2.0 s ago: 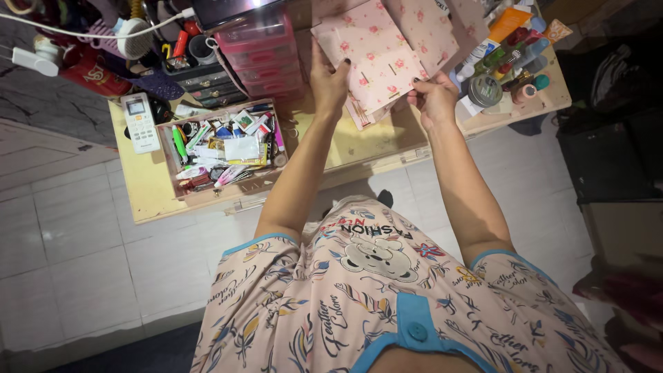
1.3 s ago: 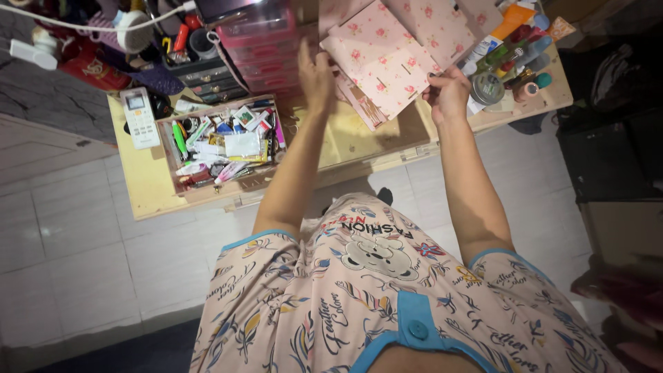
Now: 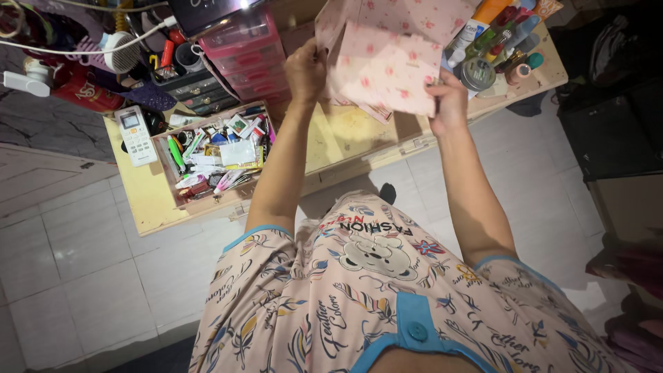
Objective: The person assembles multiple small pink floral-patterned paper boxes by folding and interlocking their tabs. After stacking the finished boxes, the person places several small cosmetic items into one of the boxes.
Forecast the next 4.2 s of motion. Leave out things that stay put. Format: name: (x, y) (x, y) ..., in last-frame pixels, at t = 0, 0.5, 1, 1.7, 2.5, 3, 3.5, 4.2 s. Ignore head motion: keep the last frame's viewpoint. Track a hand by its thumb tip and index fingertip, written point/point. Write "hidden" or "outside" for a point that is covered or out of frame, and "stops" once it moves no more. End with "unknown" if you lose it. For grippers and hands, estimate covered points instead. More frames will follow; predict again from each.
pink floral slotted organizer box: (388, 52) (386, 54) (391, 51) (391, 49) (393, 42) (386, 33) (381, 26) (380, 24)
left hand: (321, 46)/(321, 43) (322, 49)/(326, 35) (331, 52)/(332, 35) (330, 54)/(333, 35) (339, 73)/(330, 64) (371, 61)/(371, 50) (361, 57)/(361, 51) (364, 62)/(369, 55)
right hand: (429, 88)/(428, 64) (423, 90)/(429, 67) (422, 83)/(430, 63) (427, 81)/(434, 62) (429, 73)/(445, 55) (429, 59)/(424, 59) (420, 57)/(408, 42) (419, 58)/(410, 48)

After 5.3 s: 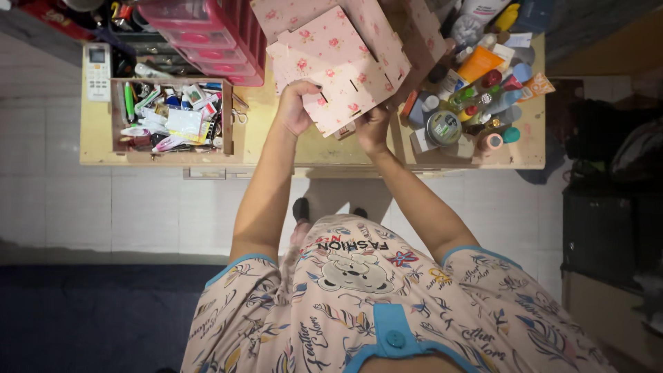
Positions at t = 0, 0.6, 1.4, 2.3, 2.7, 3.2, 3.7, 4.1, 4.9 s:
pink floral slotted organizer box: (342, 57) (339, 62) (340, 60) (357, 52) (365, 52) (373, 62) (359, 68) (354, 66) (357, 53)
left hand: (315, 90)/(320, 83) (311, 97)/(323, 86) (310, 99)/(320, 90) (301, 47)/(291, 29) (307, 52)/(304, 38) (310, 70)/(307, 43) (295, 63)/(296, 43) (303, 28)/(302, 9) (323, 2)/outside
right hand: (353, 107)/(355, 102) (357, 111)/(352, 107) (360, 111)/(353, 105) (383, 98)/(379, 96) (397, 90)/(392, 84) (406, 94)/(404, 95) (401, 82)/(402, 72) (417, 53)/(411, 43) (408, 34)/(419, 22)

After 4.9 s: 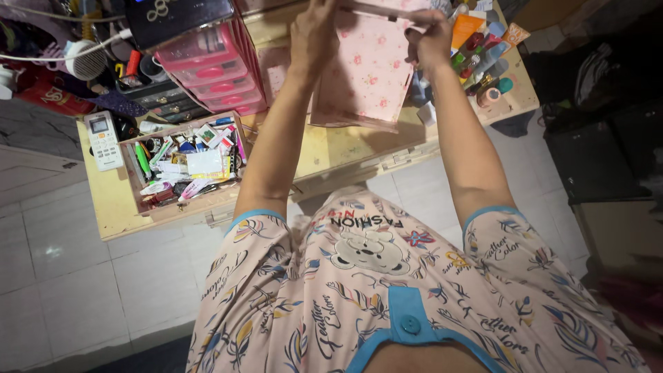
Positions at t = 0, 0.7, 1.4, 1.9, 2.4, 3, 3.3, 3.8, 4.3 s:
pink floral slotted organizer box: (365, 60) (359, 65) (357, 74) (354, 85) (343, 110) (339, 125) (335, 128) (342, 126) (338, 139)
left hand: (326, 21)/outside (317, 22)/outside (305, 32)/(309, 10) (312, 26)/(315, 0) (304, 64)/(305, 32) (341, 75)/(358, 59) (336, 81)/(351, 63) (337, 58)/(346, 32) (298, 95)/(302, 102)
right hand: (406, 33)/(415, 19) (397, 41)/(398, 33) (395, 49)/(394, 33) (390, 62)/(390, 54) (380, 85)/(376, 75) (368, 95)/(367, 89) (363, 99)/(364, 94) (368, 78)/(361, 55) (346, 89)/(334, 79)

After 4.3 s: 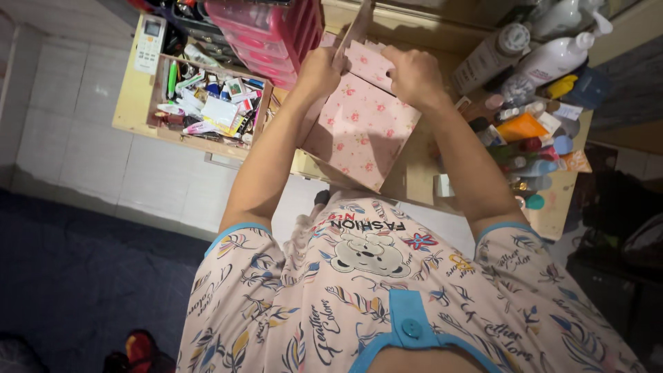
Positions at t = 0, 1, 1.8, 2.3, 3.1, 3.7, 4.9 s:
pink floral slotted organizer box: (360, 116) (368, 118) (379, 128) (366, 118) (405, 37) (400, 51) (304, 32)
left hand: (343, 56)/(343, 66) (345, 59)/(350, 62) (375, 77)/(382, 60) (357, 20)/(339, 30) (332, 24)/(334, 20) (331, 68)/(331, 61) (240, 32)/(249, 15)
right hand: (390, 72)/(383, 57) (391, 77)/(384, 64) (416, 123)/(415, 97) (423, 114)/(421, 107) (462, 29)/(466, 13) (452, 49)/(487, 17) outside

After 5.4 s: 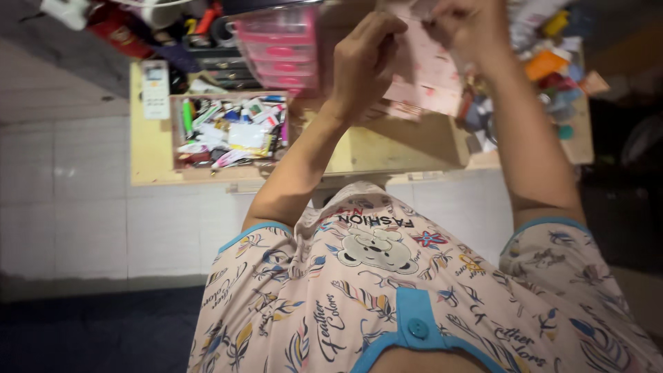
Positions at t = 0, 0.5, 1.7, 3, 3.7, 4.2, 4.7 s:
pink floral slotted organizer box: (414, 67) (442, 45) (433, 58) (446, 32) (482, 57) (484, 59) (485, 63)
left hand: (388, 40)/(397, 28) (436, 84)/(440, 58) (434, 95)/(428, 66) (306, 1)/outside (422, 58)/(422, 52) (420, 76)/(420, 72) (423, 79)/(430, 71)
right hand: (440, 21)/(438, 21) (451, 63)/(448, 60) (458, 70)/(451, 68) outside (435, 46)/(428, 44) (453, 8)/(444, 3) (448, 12)/(439, 8)

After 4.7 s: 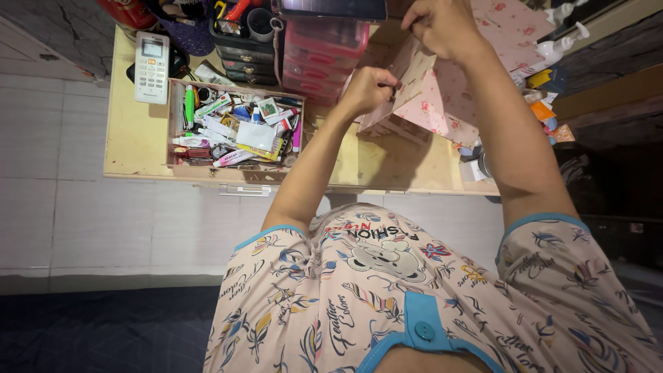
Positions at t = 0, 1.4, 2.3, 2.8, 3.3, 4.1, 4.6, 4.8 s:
pink floral slotted organizer box: (445, 83) (437, 55) (410, 64) (414, 68) (387, 118) (370, 144) (367, 140) (365, 142)
flat pink floral panel: (333, 77) (333, 77) (333, 77) (370, 115) (377, 92) (388, 57) stops
left hand: (389, 90)/(397, 84) (382, 108)/(375, 69) (348, 30)/(350, 35) (327, 25)/(320, 26) (314, 141)/(308, 138) (310, 175)/(304, 174) stops
right hand: (416, 28)/(407, 23) (510, 1)/outside (530, 21)/(528, 19) (410, 98)/(408, 97) (402, 100)/(401, 98) (405, 74)/(404, 78) (405, 76)/(406, 77) (405, 72)/(405, 72)

